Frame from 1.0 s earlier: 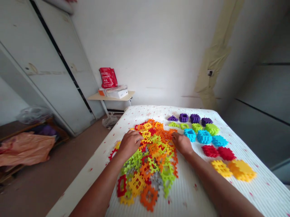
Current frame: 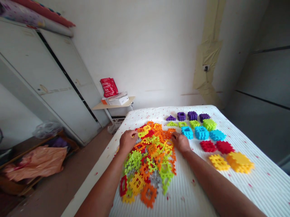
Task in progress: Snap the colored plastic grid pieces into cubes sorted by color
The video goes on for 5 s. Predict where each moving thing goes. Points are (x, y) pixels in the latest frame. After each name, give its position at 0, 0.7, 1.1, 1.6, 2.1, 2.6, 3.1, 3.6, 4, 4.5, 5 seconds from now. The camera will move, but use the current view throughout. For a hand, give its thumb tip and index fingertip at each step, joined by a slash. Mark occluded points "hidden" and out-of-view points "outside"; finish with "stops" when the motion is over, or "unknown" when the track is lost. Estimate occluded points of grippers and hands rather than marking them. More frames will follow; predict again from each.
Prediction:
lime green triangular grid piece: hidden (148, 138) (151, 141) (166, 122) (171, 123) stops
lime green square frame piece: hidden hidden hidden hidden hidden hidden (121, 150) (123, 153) (126, 153) (123, 148) (141, 141)
left hand: (137, 134)/(139, 135) (144, 143)/(145, 141) (146, 145)/(146, 143) (120, 141)/(118, 137) (116, 143)/(113, 140) (118, 143)/(115, 141) (117, 146)/(117, 145) (127, 156)/(127, 150) (127, 158)/(125, 148) (121, 152)/(119, 141) (136, 145)/(135, 138)
right hand: (173, 137)/(172, 138) (160, 138)/(159, 138) (156, 144)/(152, 142) (171, 124)/(168, 123) (175, 122)/(173, 123) (171, 123)/(172, 121) (166, 135)/(165, 136) (173, 142)/(172, 143) stops

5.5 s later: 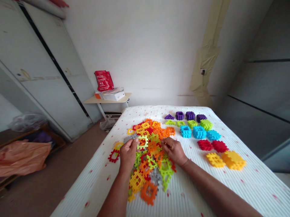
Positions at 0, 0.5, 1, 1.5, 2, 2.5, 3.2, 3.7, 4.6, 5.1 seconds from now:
lime green square frame piece: (142, 142) (147, 143) (153, 144) (151, 144) (174, 116) (176, 118) (178, 121) stops
left hand: (137, 140)/(138, 145) (143, 142)/(143, 147) (148, 146)/(147, 146) (147, 144)/(145, 147) (145, 143)/(145, 144) (144, 144)/(145, 146) (144, 144)/(145, 146) (138, 140)/(139, 141) (146, 138)/(147, 138) (151, 143)/(151, 139)
right hand: (163, 143)/(161, 145) (153, 145)/(152, 140) (157, 143)/(152, 140) (147, 149)/(148, 140) (175, 123)/(170, 115) unknown

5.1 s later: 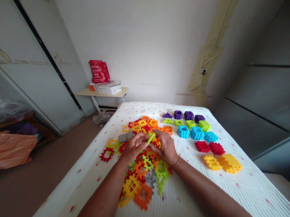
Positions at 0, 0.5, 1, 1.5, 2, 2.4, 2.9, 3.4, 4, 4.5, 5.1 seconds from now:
lime green square frame piece: (151, 137) (149, 137) (152, 140) (177, 115) (178, 121) stops
lime green square frame piece: hidden hidden hidden (150, 136) (150, 136) (150, 136) (150, 136) (150, 137) (148, 135) (145, 138) (175, 116)
left hand: (148, 144)/(148, 139) (145, 143)/(144, 131) (147, 146)/(149, 132) (146, 142)/(144, 128) (145, 141)/(143, 128) (145, 141)/(143, 128) (139, 139)/(145, 137) (140, 141)/(146, 139) (141, 137)/(142, 132) (141, 137)/(141, 135) (139, 134)/(138, 132)
right hand: (151, 144)/(153, 133) (159, 141)/(154, 135) (154, 146)/(149, 136) (178, 120)/(174, 114) (181, 123)/(177, 119) (182, 124)/(177, 120) (173, 124)/(169, 120) (156, 140)/(152, 134) (155, 139)/(151, 129) (148, 146)/(144, 133) (175, 121)/(174, 114)

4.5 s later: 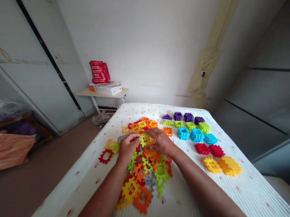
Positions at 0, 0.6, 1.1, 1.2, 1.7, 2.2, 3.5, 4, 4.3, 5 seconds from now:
lime green square frame piece: (145, 140) (175, 117) (178, 122) (178, 122) (179, 122) (179, 123) (179, 123) (179, 123) hidden hidden
lime green square frame piece: hidden hidden hidden hidden hidden hidden (142, 140) (156, 126) (178, 119) (177, 122)
left hand: (141, 138)/(141, 136) (139, 136)/(138, 134) (139, 136)/(138, 134) (139, 135)/(138, 134) (139, 135)/(138, 134) (138, 136)/(137, 134) (139, 137)/(136, 130) (136, 135)/(133, 129) stops
right hand: (148, 147)/(144, 134) (175, 123)/(174, 115) (181, 126)/(178, 120) (181, 126)/(177, 120) (181, 127)/(177, 120) (156, 132)/(151, 131) (144, 147)/(141, 135) (157, 131)/(154, 122) (180, 121)/(177, 116) (180, 125)/(177, 120)

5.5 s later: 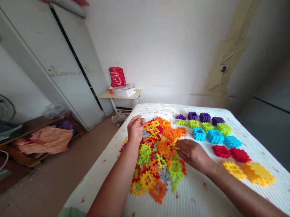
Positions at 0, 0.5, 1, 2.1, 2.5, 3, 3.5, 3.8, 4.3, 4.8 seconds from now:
lime green solid square piece: (145, 149) (145, 149) (148, 147) (173, 147) (177, 152) (177, 155) (182, 150) (223, 121) (223, 125) (222, 125)
left hand: (141, 119)/(140, 117) (144, 141)/(142, 143) (147, 145)/(145, 145) (170, 149)/(166, 147) (174, 155)/(169, 154) (172, 152)/(167, 147) (175, 153)/(169, 147) (171, 151)/(168, 148) (170, 152)/(167, 149) (171, 151)/(169, 150)
right hand: (178, 149)/(175, 149) (185, 172)/(181, 171) (183, 170)/(184, 173) (187, 164)/(184, 156) (180, 162)/(179, 148) (184, 166)/(182, 151) (186, 160)/(185, 148) (222, 126)/(224, 123) (227, 126)/(230, 126) (226, 127)/(229, 126)

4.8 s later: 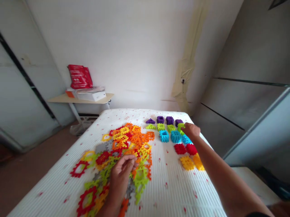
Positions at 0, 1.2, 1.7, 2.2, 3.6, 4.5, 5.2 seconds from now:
lime green square frame piece: (94, 159) (93, 159) (92, 158) (96, 154) (145, 134) (171, 122) (178, 116)
left hand: (135, 160)/(134, 158) (90, 168)/(91, 154) (94, 162)/(91, 152) (95, 155)/(98, 153) (108, 152)/(114, 144) (92, 156)/(98, 150) (98, 155)/(102, 150)

